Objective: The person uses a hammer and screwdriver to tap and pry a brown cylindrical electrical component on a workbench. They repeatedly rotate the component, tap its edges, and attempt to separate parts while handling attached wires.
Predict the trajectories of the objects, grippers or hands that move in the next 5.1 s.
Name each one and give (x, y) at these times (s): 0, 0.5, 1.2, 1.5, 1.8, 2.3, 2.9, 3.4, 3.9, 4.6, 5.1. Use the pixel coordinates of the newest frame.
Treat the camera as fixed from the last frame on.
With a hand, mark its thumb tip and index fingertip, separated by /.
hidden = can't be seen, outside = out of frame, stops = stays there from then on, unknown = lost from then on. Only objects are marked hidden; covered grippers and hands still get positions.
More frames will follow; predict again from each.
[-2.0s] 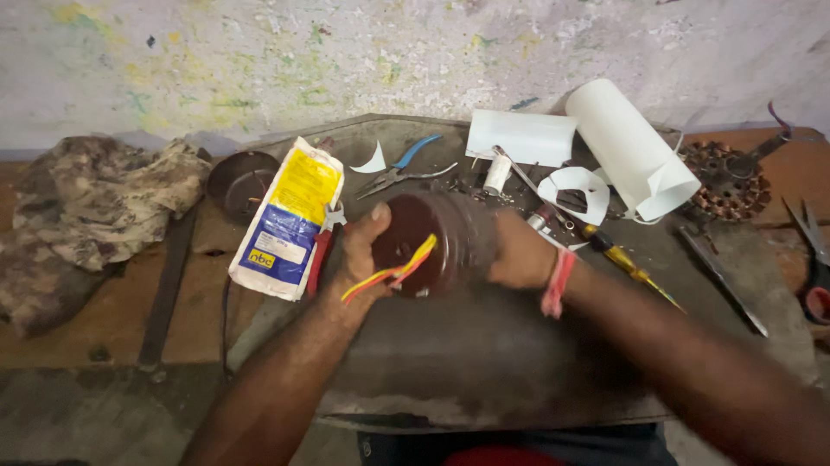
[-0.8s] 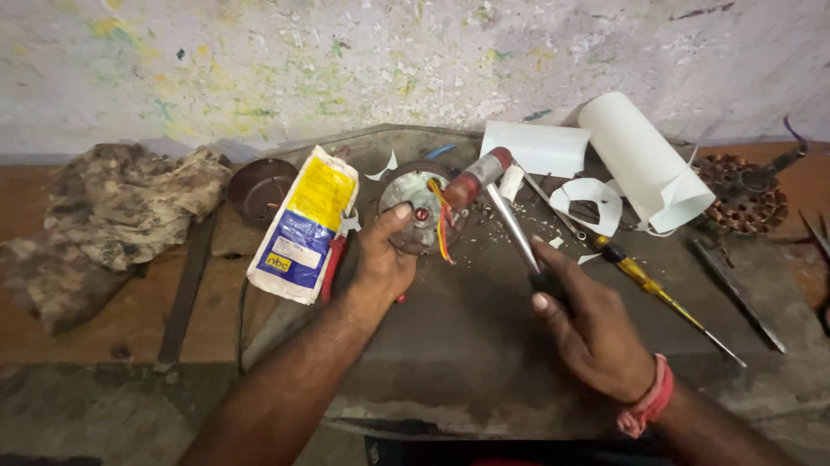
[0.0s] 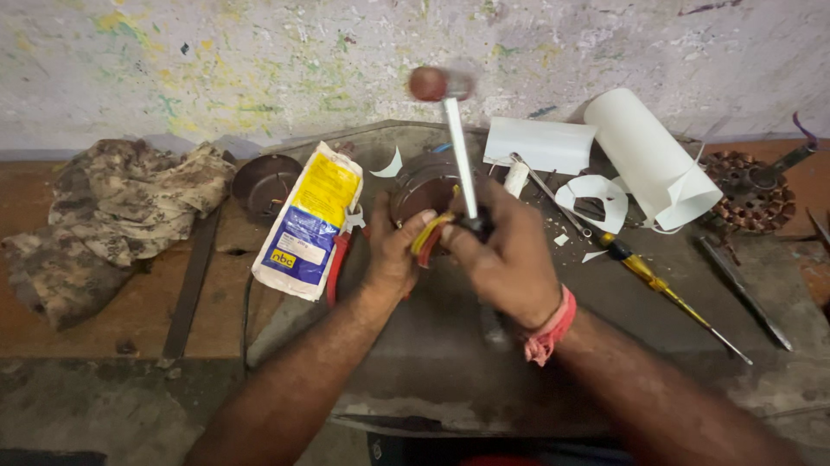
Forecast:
brown cylindrical motor with wires: (432, 201) (433, 206) (427, 209) (427, 209) (432, 214) (429, 205) (427, 208) (435, 226) stops
red-headed hammer with black grip: (472, 214) (433, 310) (572, 323) (535, 270) (526, 268) (567, 264) (614, 275) (643, 290) stops
left hand: (424, 215)/(413, 185) (385, 222)/(404, 204) (396, 206)/(416, 191) (399, 206)/(414, 186) (406, 213)/(423, 189) (420, 218)/(412, 199) (377, 200)/(412, 180) (374, 201)/(419, 197) (374, 195)/(426, 193) (386, 193)/(428, 187) (381, 192)/(423, 188)
right hand: (449, 230)/(456, 213) (423, 336)/(420, 307) (567, 361)/(566, 286) (535, 309)/(545, 248) (525, 304)/(529, 250) (557, 305)/(568, 265) (592, 292)/(596, 245) (444, 241)/(448, 195) (463, 256)/(467, 216) (457, 240)/(468, 219) (471, 261)/(467, 214)

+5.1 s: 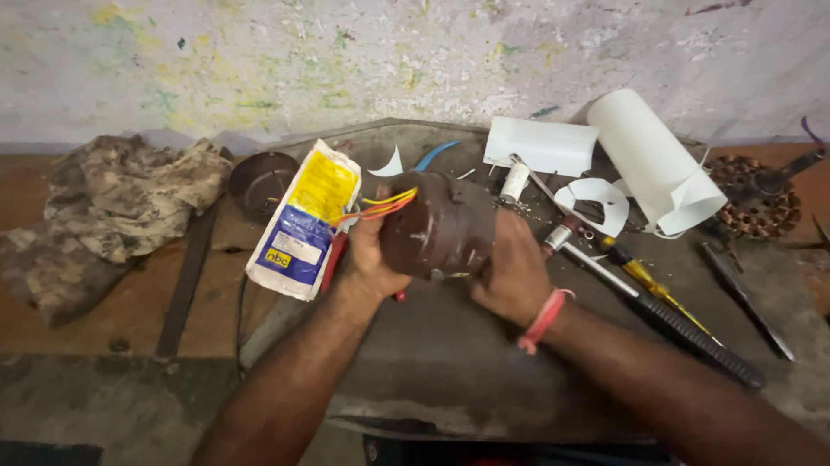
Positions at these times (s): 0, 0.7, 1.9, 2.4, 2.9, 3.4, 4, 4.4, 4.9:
brown cylindrical motor with wires: (437, 227) (436, 227) (450, 226) (458, 208) (479, 215) (472, 213) (470, 221) (467, 233) (460, 235)
left hand: (378, 194)/(420, 191) (382, 198)/(414, 193) (393, 193)/(424, 190) (408, 202)/(390, 167) (503, 183)/(501, 173) (481, 186)/(486, 170) (483, 191)/(481, 176) (480, 203)/(466, 185) (473, 209)/(469, 191)
right hand: (468, 265)/(465, 219) (483, 255)/(493, 244) (488, 242)/(485, 264) (491, 228)/(496, 216) (501, 235)/(509, 238) (495, 240)/(506, 233) (501, 221)/(503, 243) (503, 260)/(507, 242) (492, 241)/(491, 235)

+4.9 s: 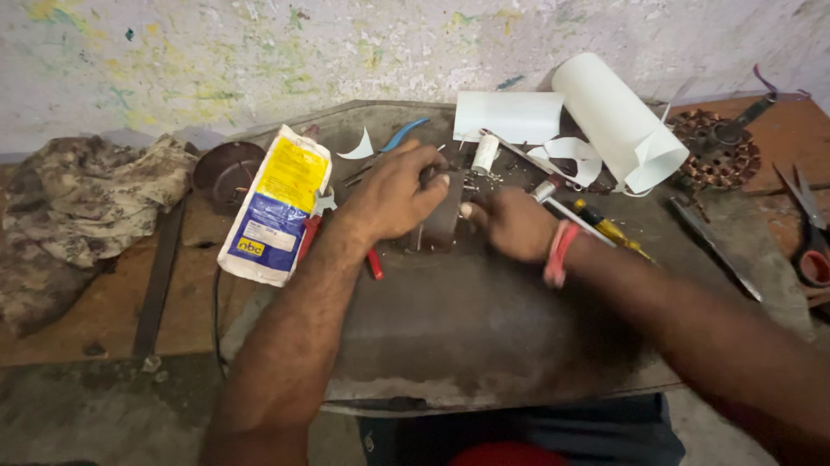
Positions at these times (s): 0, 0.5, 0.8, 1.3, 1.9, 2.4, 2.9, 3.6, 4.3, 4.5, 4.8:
brown cylindrical motor with wires: (434, 214) (432, 215) (432, 215) (430, 217) (438, 209) (426, 208) (420, 214) (431, 208) (421, 208) stops
red-headed hammer with black grip: (619, 251) (619, 251) (619, 251) (622, 252) (625, 253) (571, 251) (555, 269) (625, 239) (627, 246) stops
left hand: (443, 185)/(439, 168) (441, 187)/(436, 172) (441, 187)/(436, 170) (440, 185)/(435, 170) (445, 255)/(420, 167) (440, 252)/(406, 167) (437, 254)/(405, 169) (428, 253)/(433, 168) (411, 247)/(434, 173) stops
right hand: (467, 218)/(468, 213) (472, 226)/(476, 218) (461, 224)/(473, 221) (458, 211)/(471, 232) (617, 268)/(624, 230) (559, 262)/(560, 217) (544, 275)/(538, 238) (584, 261)/(586, 220) (455, 217)/(462, 235) (459, 229)/(467, 220) (468, 230)/(474, 220)

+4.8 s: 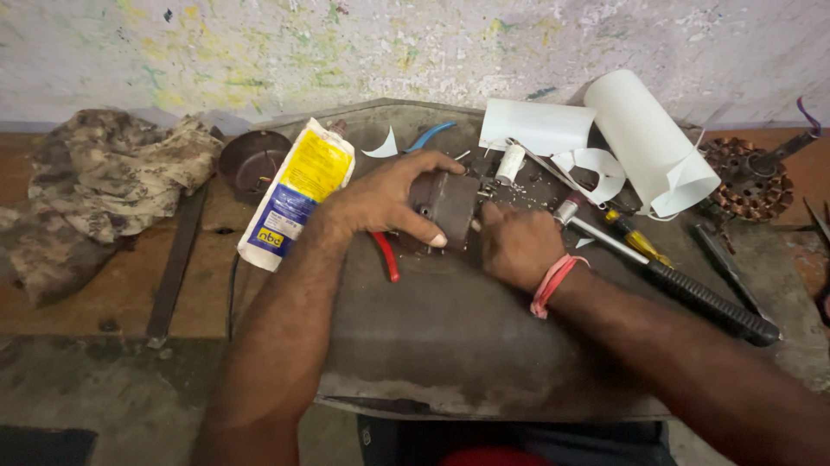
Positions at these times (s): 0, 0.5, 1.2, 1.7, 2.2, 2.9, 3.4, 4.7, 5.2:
right hand: (490, 232)/(496, 223) (495, 242)/(494, 221) (492, 232)/(500, 222) (488, 234)/(496, 224) (482, 221)/(479, 244) (486, 218)/(499, 220) stops

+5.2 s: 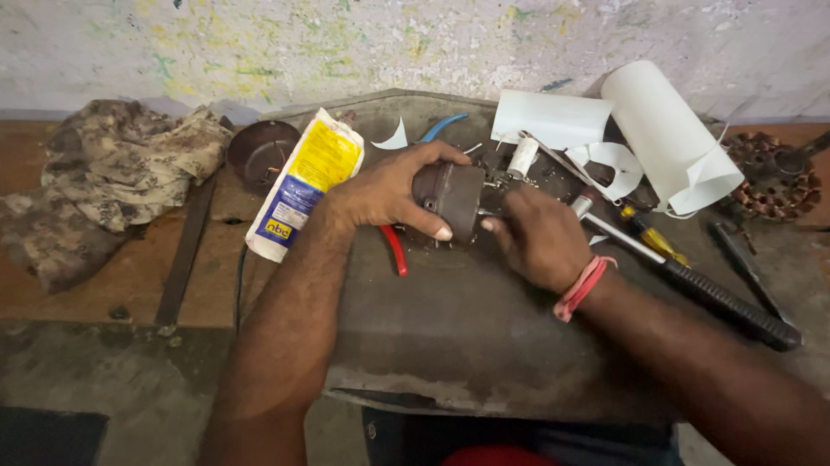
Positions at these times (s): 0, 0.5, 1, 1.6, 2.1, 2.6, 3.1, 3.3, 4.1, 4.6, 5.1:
brown cylindrical motor with wires: (447, 199) (446, 201) (448, 199) (455, 203) (455, 193) (490, 180) (505, 184) (493, 181) stops
left hand: (443, 239)/(466, 163) (442, 240)/(463, 164) (443, 240)/(465, 165) (453, 241)/(464, 165) (449, 221)/(456, 133) (437, 149)/(459, 158) (473, 184)/(504, 177) (469, 188)/(490, 161) (490, 200)/(454, 135) (487, 191)/(467, 146) (469, 179)/(463, 155)
right hand: (492, 223)/(511, 213) (486, 205)/(494, 224) (481, 200)/(483, 213) (500, 221)/(503, 205) (493, 228)/(492, 208) (494, 207)/(501, 174) (501, 197)/(507, 154) (502, 194)/(504, 159) (521, 203)/(531, 176) (570, 161)/(566, 151) (582, 158)/(570, 137)

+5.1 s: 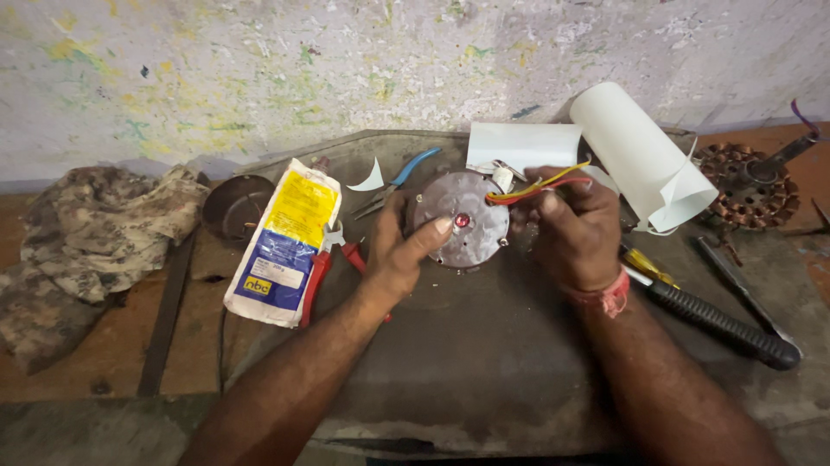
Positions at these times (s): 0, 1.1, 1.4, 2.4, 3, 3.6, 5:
brown cylindrical motor with wires: (460, 219) (416, 188) (431, 200) (412, 191) (411, 193) (416, 193) (407, 203)
red-headed hammer with black grip: (658, 287) (639, 259) (558, 186) (589, 218) (513, 275) (586, 264) (636, 267)
left hand: (440, 225)/(435, 197) (389, 194)/(419, 170) (409, 208)/(428, 178) (384, 191)/(409, 161) (383, 197)/(408, 170) (380, 196)/(404, 168) (333, 177)/(401, 161)
right hand: (546, 198)/(533, 177) (624, 260)/(640, 231) (508, 194)/(516, 180) (566, 282)/(543, 195) (521, 316)/(525, 258) (578, 307)/(600, 247) (468, 194)/(461, 211)

